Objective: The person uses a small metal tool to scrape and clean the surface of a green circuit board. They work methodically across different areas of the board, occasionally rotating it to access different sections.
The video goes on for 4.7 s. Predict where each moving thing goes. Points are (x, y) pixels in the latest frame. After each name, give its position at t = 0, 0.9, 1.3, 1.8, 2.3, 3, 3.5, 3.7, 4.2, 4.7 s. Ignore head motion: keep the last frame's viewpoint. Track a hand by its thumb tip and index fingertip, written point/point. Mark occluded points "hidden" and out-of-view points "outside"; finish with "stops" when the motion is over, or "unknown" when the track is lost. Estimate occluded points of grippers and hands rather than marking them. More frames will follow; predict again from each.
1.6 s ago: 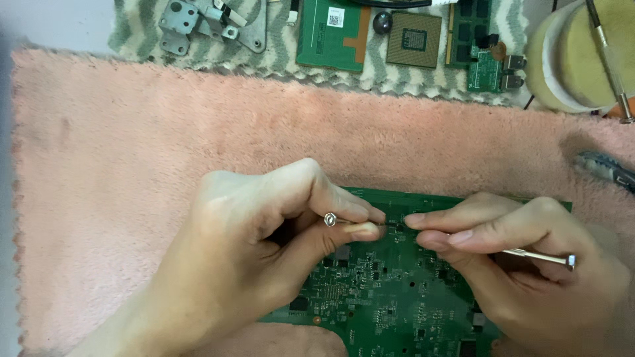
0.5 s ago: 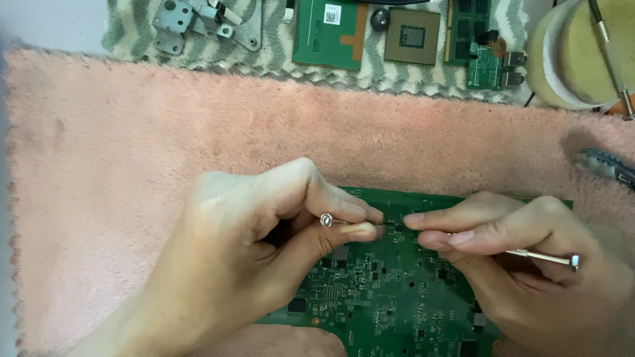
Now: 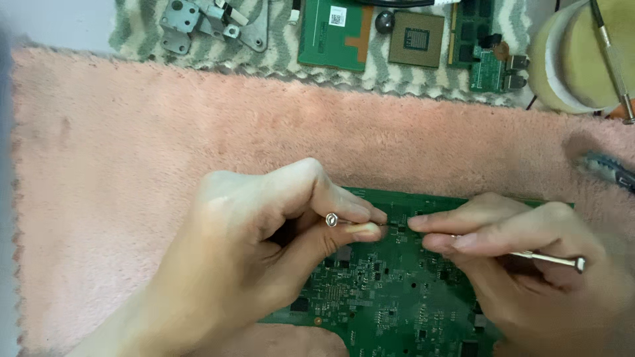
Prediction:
silver precision screwdriver: (357, 223) (363, 223) (364, 223) (366, 222) (364, 224) (363, 224) (360, 221) (358, 222) (363, 227) (368, 238)
silver precision screwdriver: (497, 249) (445, 290) (435, 286) (437, 281) (433, 279) (457, 276) (486, 255) (458, 237) (440, 226) (471, 221)
left hand: (365, 226)/(356, 229) (375, 229)/(364, 230) (375, 228)/(365, 232) (377, 229)/(357, 229) (376, 231)/(358, 229) (374, 229)/(363, 229) (374, 232)/(369, 223) (375, 236)/(364, 231) (374, 232)/(354, 240) (381, 248)/(345, 249)
right hand: (434, 249)/(450, 238) (443, 310)/(425, 247) (432, 277)/(424, 242) (435, 292)/(425, 245) (418, 300)/(410, 264) (465, 307)/(437, 261) (445, 245)/(452, 226) (422, 242)/(431, 217) (428, 230)/(426, 215) (439, 229)/(448, 214)

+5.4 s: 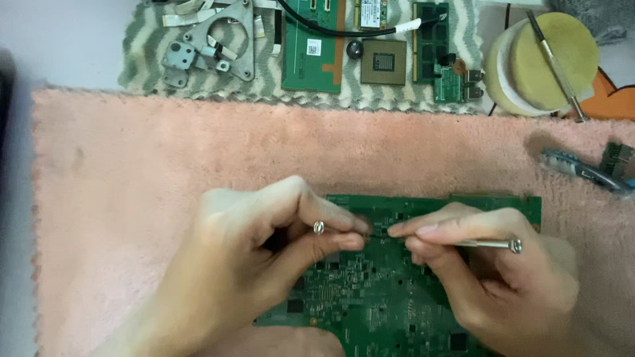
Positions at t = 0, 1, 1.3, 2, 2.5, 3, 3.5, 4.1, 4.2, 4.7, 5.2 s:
silver precision screwdriver: (343, 232) (342, 232) (346, 232) (344, 234) (345, 236) (339, 237) (341, 238) (338, 234) (338, 234) (337, 244) (336, 250)
silver precision screwdriver: (454, 241) (455, 247) (451, 244) (450, 247) (457, 253) (461, 257) (461, 258) (460, 258) (462, 257) (504, 251) (504, 241)
left hand: (352, 239)/(349, 229) (351, 242)/(346, 235) (355, 242)/(342, 238) (354, 245)/(338, 240) (353, 247)/(353, 231) (349, 248)/(337, 238) (351, 247)/(338, 241) (349, 245)/(340, 236) (348, 245)/(342, 233) (356, 258)/(347, 239) (357, 262)/(335, 252)
right hand: (411, 237)/(421, 227) (421, 243)/(424, 231) (415, 243)/(422, 233) (410, 246)/(422, 237) (413, 245)/(434, 233) (408, 247)/(434, 236) (406, 251)/(430, 239) (412, 256)/(438, 239) (413, 256)/(442, 240) (442, 255)/(469, 222) (484, 238)/(504, 226)

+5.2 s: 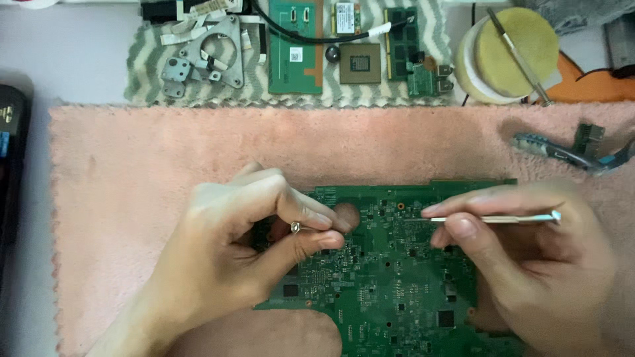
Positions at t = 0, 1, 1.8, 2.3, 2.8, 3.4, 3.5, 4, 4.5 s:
silver precision screwdriver: (319, 231) (330, 230) (357, 233) (355, 234) stops
silver precision screwdriver: (476, 219) (488, 208) (467, 237) stops
left hand: (338, 241)/(318, 233) (348, 237)/(330, 234) (370, 236)/(354, 237) (370, 239)/(355, 236) (368, 239)/(354, 237) (367, 239)/(354, 238) (366, 240)/(352, 236) (368, 240)/(352, 239) (366, 244)/(351, 243)
right hand: (458, 217)/(475, 205) (489, 204)/(474, 204) (435, 240)/(449, 220) (439, 243)/(450, 226) (436, 238)/(450, 230) (442, 240)/(444, 227) (449, 236)/(451, 221) (442, 242)/(454, 233) (437, 240)/(459, 228)

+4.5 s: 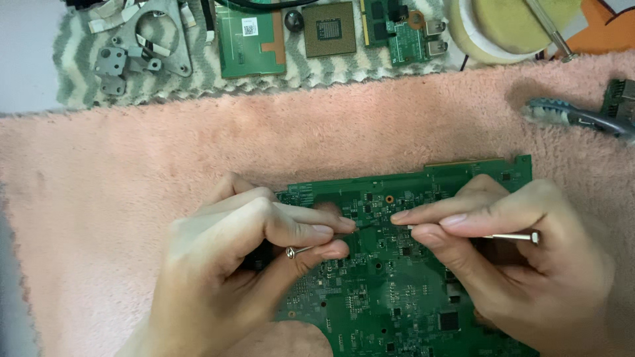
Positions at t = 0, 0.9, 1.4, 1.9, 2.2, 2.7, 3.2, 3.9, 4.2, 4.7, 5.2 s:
silver precision screwdriver: (323, 242) (318, 237) (320, 234) (321, 232) (321, 233) (322, 234) (321, 255) (319, 255) (321, 256) (322, 258) (325, 261)
silver precision screwdriver: (463, 233) (463, 225) (462, 226) (464, 221) (463, 221) (462, 223) (469, 247) (466, 248) (468, 248) (467, 250) (469, 264)
left hand: (340, 249)/(321, 250) (331, 239)/(322, 241) (343, 265)/(331, 235) (341, 230)/(328, 237) (339, 233)/(324, 236) (341, 233)/(327, 238) (334, 246)/(331, 256) (333, 252)/(330, 252) (335, 248)/(332, 257) (335, 245)/(331, 259) (341, 252)/(329, 263)
right hand: (429, 234)/(452, 222) (430, 230)/(449, 216) (428, 233)/(445, 214) (429, 225)/(449, 209) (427, 225)/(452, 210) (424, 226)/(445, 212) (425, 238)/(449, 230) (427, 245)/(450, 232) (428, 243)/(451, 234) (425, 248)/(451, 237) (416, 259)/(432, 245)

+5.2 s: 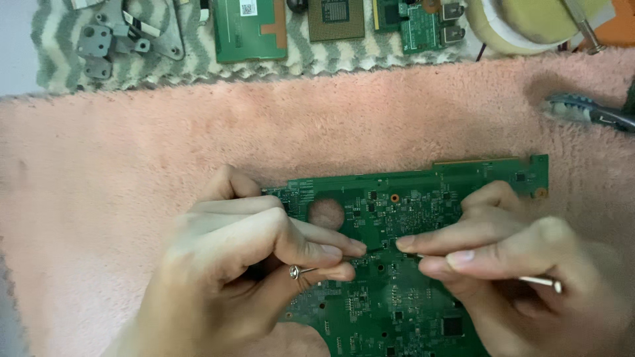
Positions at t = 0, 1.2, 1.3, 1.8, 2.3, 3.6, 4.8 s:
silver precision screwdriver: (328, 265) (302, 266) (304, 267) (307, 270) (305, 270) (294, 267) (296, 271)
silver precision screwdriver: (481, 270) (462, 264) (464, 266) (462, 273) (469, 275) (454, 275) (453, 277)
left hand: (345, 255)/(332, 267) (308, 255)/(292, 275) (315, 259)/(295, 278) (307, 257)/(301, 276) (316, 259)/(296, 275) (312, 268)/(291, 275) (317, 279)/(286, 277)
right hand: (423, 261)/(442, 249) (415, 250)/(448, 246) (423, 251)/(453, 248) (421, 267)/(439, 250) (468, 313)/(436, 264) (414, 291)/(425, 254) (415, 270)/(429, 263)

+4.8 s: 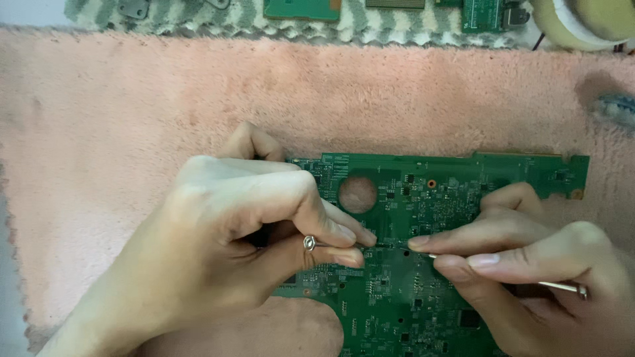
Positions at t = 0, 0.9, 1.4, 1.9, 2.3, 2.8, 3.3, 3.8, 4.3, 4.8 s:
silver precision screwdriver: (339, 246) (344, 250) (340, 251) (339, 251) (329, 247) (326, 246) (326, 247) (326, 245) (324, 296) (304, 327)
silver precision screwdriver: (495, 271) (493, 277) (493, 279) (494, 274) (487, 274) (488, 275) (490, 276) (486, 278) (543, 314) (473, 321)
left hand: (360, 257)/(330, 251) (367, 260)/(328, 254) (360, 261)/(325, 257) (356, 266)/(331, 256) (349, 258)/(320, 251) (348, 254)/(320, 249) (348, 256)/(313, 253) (348, 257)/(309, 250) (345, 283)/(313, 283) (322, 316)/(329, 310)
right hand: (450, 260)/(471, 254) (455, 277)/(471, 260) (453, 269)/(474, 265) (449, 269)/(464, 254) (448, 267)/(457, 249) (451, 273)/(456, 252) (447, 272)/(469, 258) (446, 270)/(463, 261) (481, 285)/(530, 300) (428, 298)/(473, 318)

